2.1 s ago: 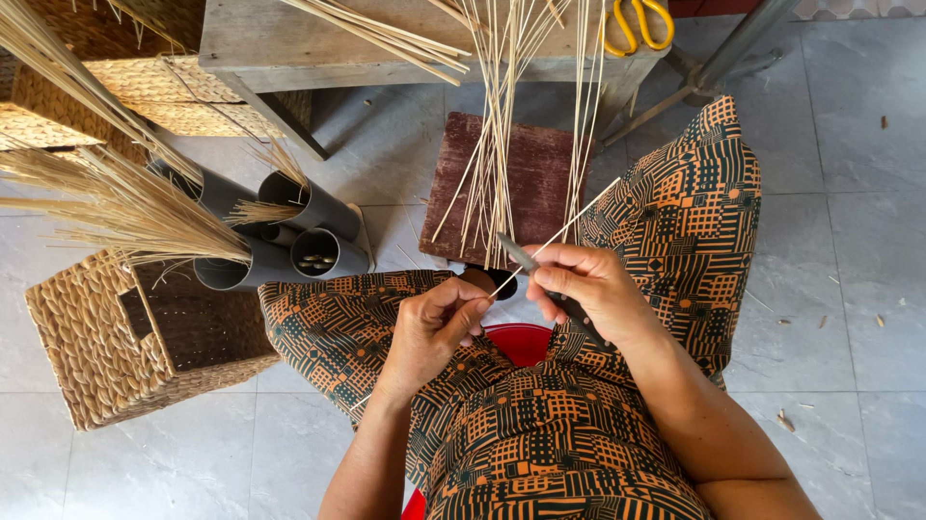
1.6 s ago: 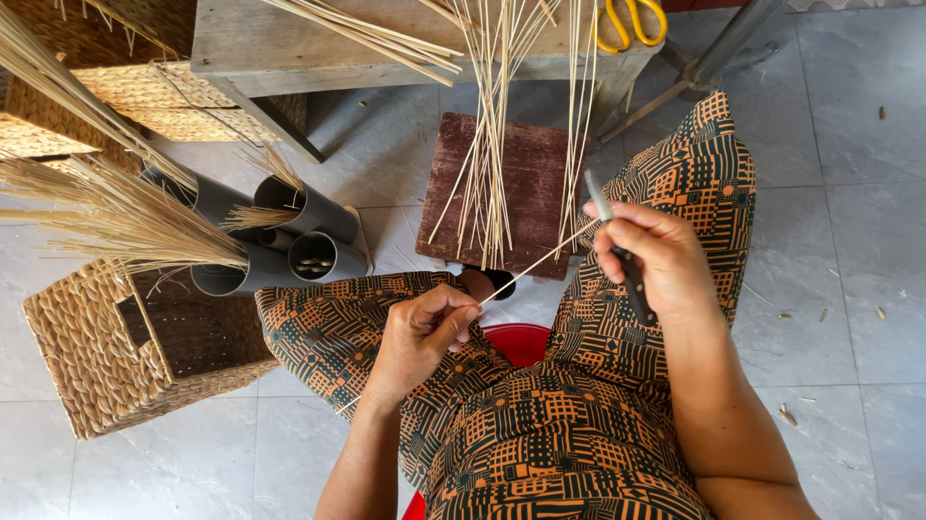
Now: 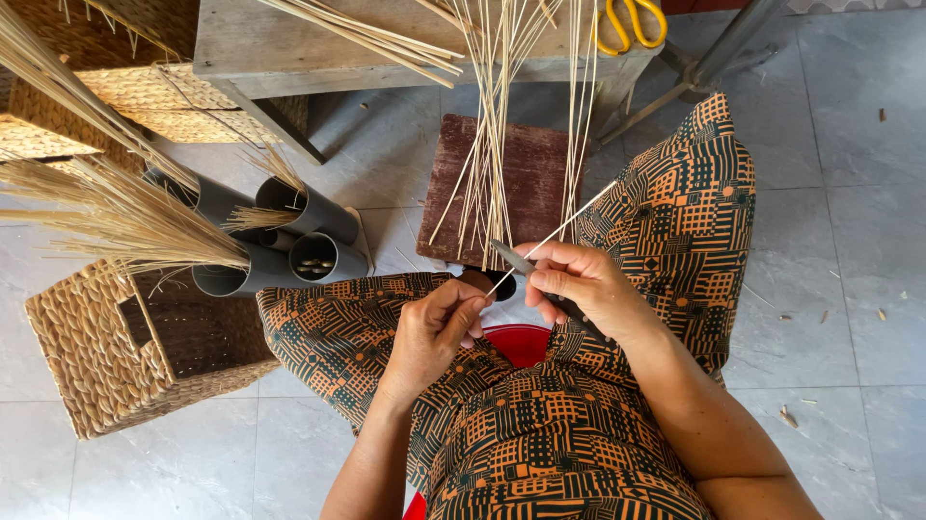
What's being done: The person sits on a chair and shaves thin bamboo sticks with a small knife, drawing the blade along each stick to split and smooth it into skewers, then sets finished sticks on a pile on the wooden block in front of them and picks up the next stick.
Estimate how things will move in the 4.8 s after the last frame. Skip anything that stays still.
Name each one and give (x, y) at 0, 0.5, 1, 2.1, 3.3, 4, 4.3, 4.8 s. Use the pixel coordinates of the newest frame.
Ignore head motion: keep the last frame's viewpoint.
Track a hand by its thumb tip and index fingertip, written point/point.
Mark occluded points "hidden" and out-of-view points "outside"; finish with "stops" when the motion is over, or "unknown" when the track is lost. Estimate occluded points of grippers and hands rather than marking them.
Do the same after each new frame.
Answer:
small black-handled knife: (547, 289) (565, 278) (613, 256) (673, 224) (589, 179) (603, 188) (589, 191) (580, 190)
thin bamboo stick: (488, 295) (489, 300) (484, 304) (462, 302) (568, 162) hidden hidden hidden
left hand: (481, 299)/(486, 305) (484, 304)/(486, 308) (480, 307)/(481, 313) (454, 303)/(461, 310) (413, 236)/(409, 229) (456, 282)/(427, 287) stops
right hand: (535, 277)/(513, 258) (552, 262)/(532, 248) (607, 229)/(588, 215) (673, 196)/(662, 165) (561, 142)/(562, 148) (584, 141)/(597, 143) (569, 145)/(575, 151) (548, 151)/(567, 168)

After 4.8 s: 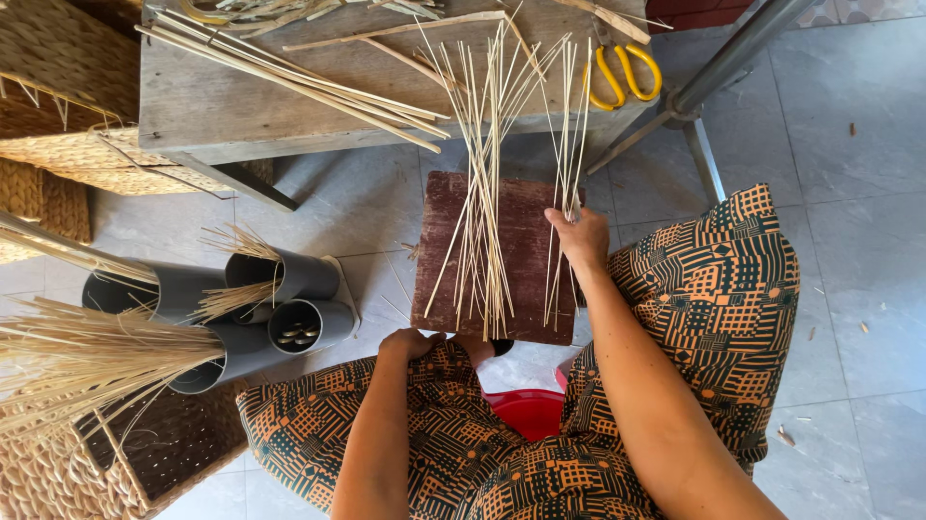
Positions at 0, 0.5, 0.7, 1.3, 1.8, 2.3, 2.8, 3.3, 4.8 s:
small black-handled knife: (576, 238) (570, 229) (569, 228) (570, 222) (565, 217) (514, 238) (523, 235) (507, 241) (590, 261)
thin bamboo stick: hidden hidden hidden hidden hidden hidden (498, 200) (475, 201) (548, 235)
left hand: (457, 330)/(425, 340) (460, 330)/(431, 339) (459, 324)/(429, 330) (465, 329)/(435, 325) (468, 333)/(432, 344) (466, 327)/(436, 323) (457, 324)/(432, 324) (416, 316)/(413, 313) (437, 376)/(447, 364)
right hand: (540, 199)/(560, 214) (543, 183)/(551, 189) (542, 183)/(554, 186) (543, 189)/(573, 160) (544, 181)/(545, 173) (479, 218)/(492, 221) (492, 200)/(496, 204) (471, 217)/(471, 220) (580, 231)/(552, 207)

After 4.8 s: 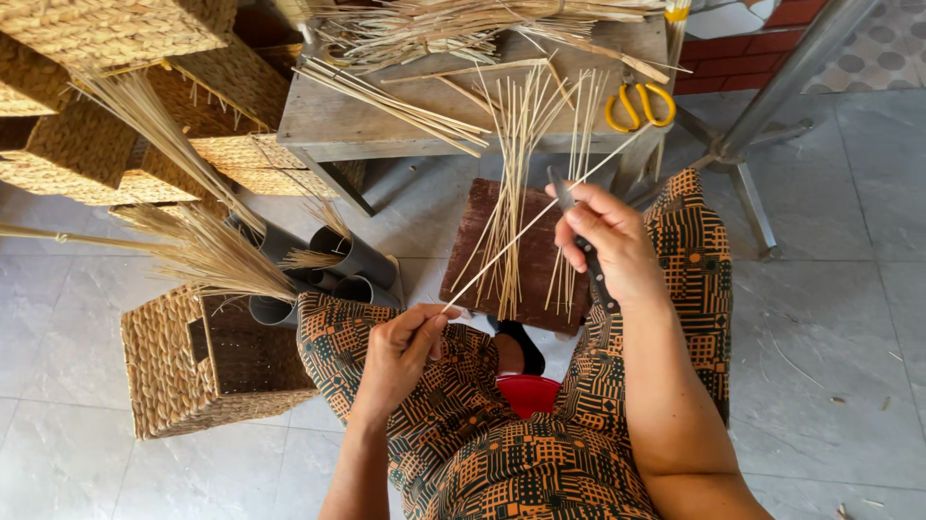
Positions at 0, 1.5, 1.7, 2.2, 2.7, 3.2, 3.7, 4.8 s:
small black-handled knife: (582, 240) (624, 237) (659, 226) (526, 305) (581, 259) (651, 228) (517, 306) (647, 234)
thin bamboo stick: (546, 212) (551, 234) (549, 245) (531, 220) (555, 226) (536, 234) (532, 212) (526, 228)
left hand: (443, 317)/(453, 313) (441, 325)/(448, 318) (438, 323)/(444, 313) (462, 323)/(474, 319) (453, 331)/(471, 342) (426, 329)/(441, 341) (457, 322)/(470, 331) (427, 318)/(441, 325)
right hand: (573, 211)/(553, 192) (618, 209)/(604, 188) (661, 192)/(653, 167) (507, 295)/(484, 268) (566, 239)/(550, 217) (652, 196)/(646, 170) (496, 294)/(476, 271) (647, 201)/(646, 167)

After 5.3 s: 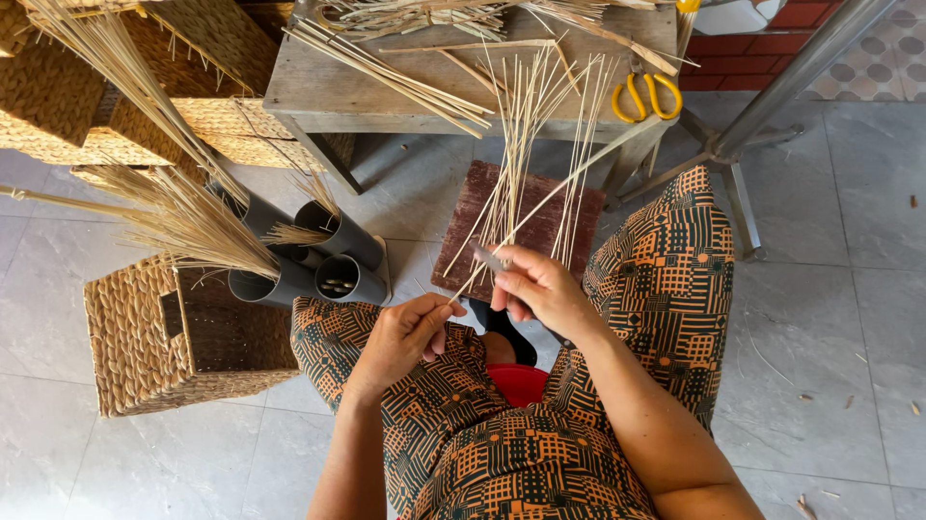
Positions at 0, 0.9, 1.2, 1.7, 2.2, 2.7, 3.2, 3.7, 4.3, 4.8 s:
small black-handled knife: (521, 292) (637, 232) (528, 297) (571, 264) (634, 237) (530, 298) (573, 261) (644, 229) (540, 288) (617, 249)
thin bamboo stick: (546, 201) (532, 208) (539, 213) (541, 225) (544, 238) (541, 217) (541, 229) (521, 223) (543, 221) (535, 240)
left hand: (447, 305)/(461, 313) (427, 299)/(440, 301) (445, 306)/(455, 306) (440, 310)/(454, 317) (424, 312)/(438, 320) (442, 306)/(455, 314) (434, 311)/(447, 320) (420, 308)/(433, 318) (440, 307)/(453, 315) (427, 309)/(440, 317)
right hand: (502, 275)/(485, 251) (637, 203)/(629, 168) (507, 285)/(487, 248) (556, 238)/(539, 216) (630, 206)/(624, 179) (511, 278)/(489, 249) (563, 235)/(547, 217) (648, 196)/(639, 171) (520, 264)/(503, 244) (608, 215)/(594, 196)

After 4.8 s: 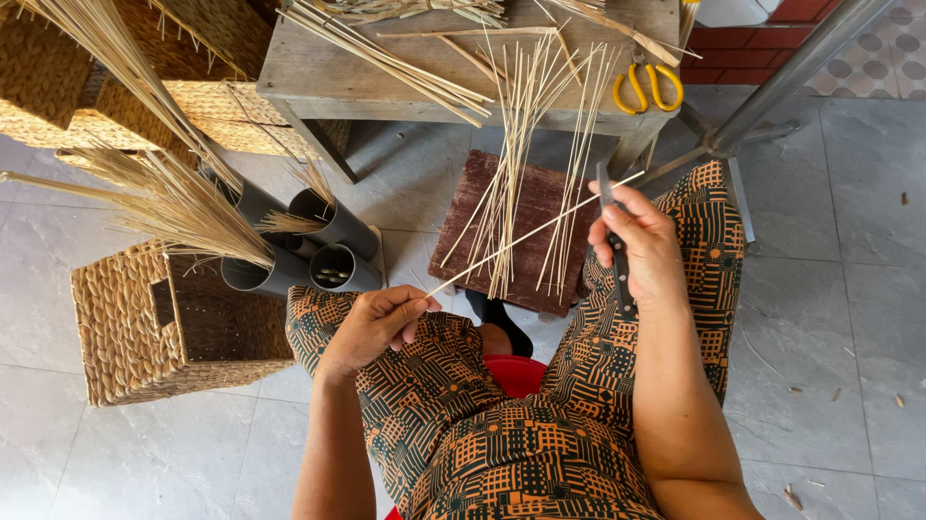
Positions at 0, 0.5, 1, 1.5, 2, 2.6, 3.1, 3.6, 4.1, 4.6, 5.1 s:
small black-handled knife: (616, 241) (569, 263) (511, 305) (524, 286) (524, 291) (581, 256) (593, 264) (596, 250) (525, 292) (577, 259) (538, 295)
thin bamboo stick: (534, 231) (442, 139) (372, 273) (429, 270) (455, 285) (457, 291) (442, 284) (446, 287) (451, 291) stops
left hand: (425, 299)/(437, 308) (413, 267)/(421, 252) (420, 265)/(423, 255) (466, 277)/(481, 271) (461, 284)/(466, 277) (459, 295)/(465, 293) (443, 287)/(451, 287) (446, 291)/(454, 289) (454, 292)/(464, 294) stops
right hand: (608, 207)/(594, 187) (555, 236)/(536, 226) (493, 285)/(472, 254) (510, 264)/(495, 239) (507, 271)/(489, 248) (572, 226)/(556, 206) (583, 236)/(589, 178) (586, 220)/(591, 176) (506, 279)/(491, 233) (566, 233)/(551, 211) (519, 277)/(497, 246)

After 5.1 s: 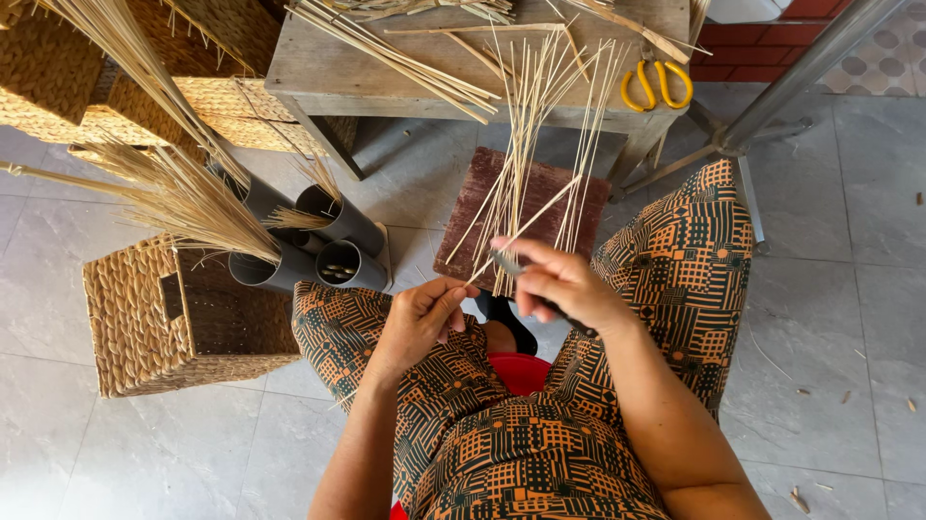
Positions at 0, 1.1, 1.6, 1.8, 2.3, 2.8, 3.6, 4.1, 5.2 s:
small black-handled knife: (543, 293) (572, 260) (599, 254) (530, 291) (586, 252) (548, 285) (605, 240) (542, 284) (551, 279)
right hand: (524, 275)/(502, 243) (560, 232)/(545, 211) (591, 226)/(578, 194) (511, 274)/(493, 246) (577, 224)/(562, 206) (530, 266)/(511, 233) (604, 208)/(591, 188) (525, 267)/(508, 230) (537, 256)/(517, 234)

